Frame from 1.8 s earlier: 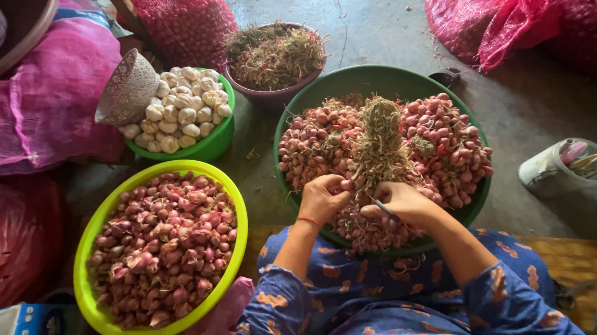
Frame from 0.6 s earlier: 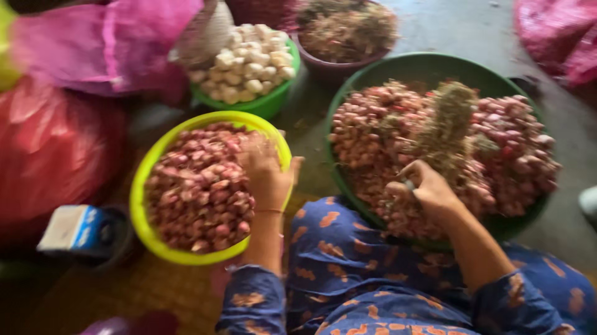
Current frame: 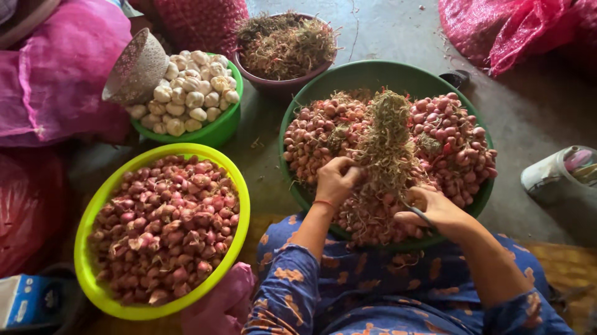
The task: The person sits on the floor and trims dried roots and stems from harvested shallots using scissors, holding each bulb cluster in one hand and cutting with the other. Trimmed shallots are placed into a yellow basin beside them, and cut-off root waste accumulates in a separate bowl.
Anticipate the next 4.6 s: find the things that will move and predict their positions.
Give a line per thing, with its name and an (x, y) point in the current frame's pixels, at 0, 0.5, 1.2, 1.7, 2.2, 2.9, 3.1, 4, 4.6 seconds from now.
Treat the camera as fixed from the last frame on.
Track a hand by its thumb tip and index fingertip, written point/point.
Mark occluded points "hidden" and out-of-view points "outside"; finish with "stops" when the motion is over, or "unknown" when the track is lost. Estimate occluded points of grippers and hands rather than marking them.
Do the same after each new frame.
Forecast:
black-handled scissors: (414, 210) (408, 201) (405, 208) (397, 201) (398, 206) (405, 210) (414, 205) (410, 205) (405, 213)
left hand: (358, 168)/(355, 164) (363, 169)/(358, 167) (361, 173)/(358, 171) (368, 186)/(360, 179) (362, 186)/(355, 181) (348, 178)/(347, 175) (367, 167)/(361, 161) (357, 171)/(357, 168) (365, 173)/(363, 178)
right hand: (396, 215)/(400, 208) (392, 203)/(391, 199) (396, 216)/(395, 213) (380, 203)/(388, 209) (381, 211)/(391, 210) (387, 213)/(393, 209) (394, 206)/(399, 202) (393, 207)/(401, 203) (395, 219)/(393, 209)

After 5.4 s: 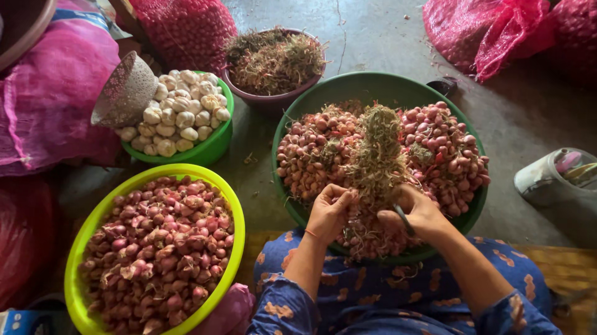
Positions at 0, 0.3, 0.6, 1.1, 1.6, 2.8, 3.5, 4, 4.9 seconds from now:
black-handled scissors: (397, 210) (388, 197) (390, 202) (356, 109) (395, 165) (450, 191) (407, 215) (393, 206) (393, 206)
left hand: (349, 191)/(347, 192) (365, 202)/(362, 199) (363, 202)/(360, 202) (329, 188)/(336, 178) (373, 195)/(377, 186) (351, 171)/(348, 161) (356, 182)/(348, 171) (353, 175)/(342, 170) (348, 170)/(342, 171)
right hand: (379, 217)/(382, 201) (372, 205)/(378, 182) (376, 210)/(377, 188) (339, 112)/(347, 94) (377, 166)/(400, 136) (428, 191)/(429, 176) (385, 219)/(392, 217) (381, 212)/(389, 213) (380, 210)/(388, 220)

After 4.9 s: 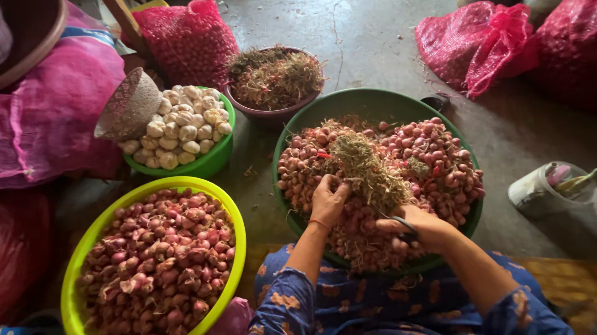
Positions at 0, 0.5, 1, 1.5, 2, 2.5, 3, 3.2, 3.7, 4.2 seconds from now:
black-handled scissors: (392, 219) (388, 209) (400, 228) (384, 240) (376, 230) (381, 226) (382, 223) (381, 222) (385, 221) (372, 218)
handful of trimmed shallots: hidden hidden hidden hidden hidden (337, 206) (333, 207) (333, 208) (334, 209) (316, 209)
left hand: (347, 183)/(341, 184) (347, 189)/(347, 190) (334, 191)/(332, 196) (348, 215)/(340, 207) (346, 206)/(341, 197) (354, 209)/(343, 198) (349, 209)/(344, 203) (348, 211)/(343, 206) (350, 212)/(347, 208) (330, 211)/(325, 204)
right hand: (378, 223)/(386, 233) (371, 211)/(370, 221) (387, 236)/(398, 232) (372, 250)/(385, 228) (362, 240)/(375, 228) (369, 236)/(375, 231) (368, 232)/(377, 229) (367, 231)/(367, 225) (368, 231)/(374, 221) (359, 230)/(368, 217)

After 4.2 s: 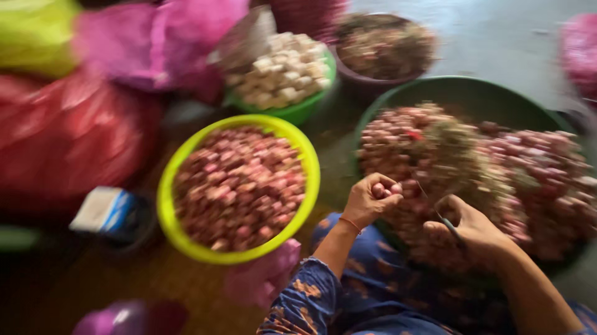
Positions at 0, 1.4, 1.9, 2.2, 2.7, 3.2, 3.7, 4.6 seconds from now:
black-handled scissors: (442, 219) (488, 225) (497, 218) (494, 245) (458, 219) (460, 219) (467, 221) (470, 233)
left hand: (399, 196)/(395, 188) (448, 167)/(447, 165) (426, 171)/(431, 169) (437, 187)/(434, 179) (427, 185)/(424, 185) (429, 185)/(429, 185) (419, 180)/(421, 181) (427, 182)/(425, 173)
right hand: (425, 225)/(437, 216) (468, 227)/(477, 219) (476, 216)/(485, 209) (476, 248)/(482, 241) (440, 218)/(445, 219) (440, 219)/(450, 219) (449, 220)/(456, 218) (456, 237)/(464, 239)

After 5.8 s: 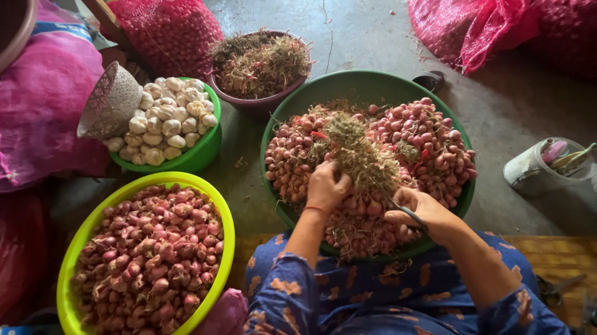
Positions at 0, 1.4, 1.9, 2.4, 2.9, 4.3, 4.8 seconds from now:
black-handled scissors: (398, 207) (377, 203) (387, 220) (377, 218) (381, 214) (363, 210) (251, 224)
left hand: (346, 173)/(341, 169) (346, 184)/(341, 187) (325, 188)/(326, 188) (340, 205)/(339, 197) (343, 200)/(351, 199) (333, 202)/(341, 200) (198, 236)/(182, 218)
right hand: (388, 214)/(397, 209) (363, 210)/(374, 210) (377, 230)/(380, 222) (366, 229)/(371, 219) (369, 226)/(375, 211) (349, 220)/(354, 199) (238, 239)/(238, 215)

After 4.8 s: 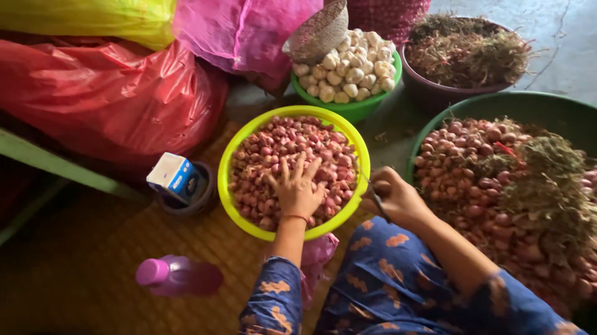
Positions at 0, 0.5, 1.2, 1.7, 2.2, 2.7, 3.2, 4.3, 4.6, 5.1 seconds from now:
black-handled scissors: (374, 195) (408, 204) (556, 302) (541, 294) (541, 279) (516, 254) (522, 256) (519, 258) (526, 266) (522, 280)
shallot bunch with tied dry stems: (550, 200) (550, 200) (542, 207) (538, 205) (534, 200) (529, 201) (528, 202) (520, 201) stops
left hand: (322, 179)/(319, 156) (315, 156)/(295, 127) (495, 226)/(488, 218) (483, 210)/(482, 205) (486, 204)/(483, 198) (480, 209)/(482, 205) (479, 216)/(483, 211) (475, 219)/(481, 215) (455, 200)/(463, 197) (476, 215)/(473, 210)
right hand: (357, 201)/(366, 180) (392, 209)/(401, 191) (531, 300)/(545, 292) (518, 295)/(527, 296) (521, 287)/(532, 292) (495, 247)/(492, 254) (498, 249)/(495, 251) (491, 248)/(492, 257) (506, 263)/(508, 264) (507, 282)/(504, 278)

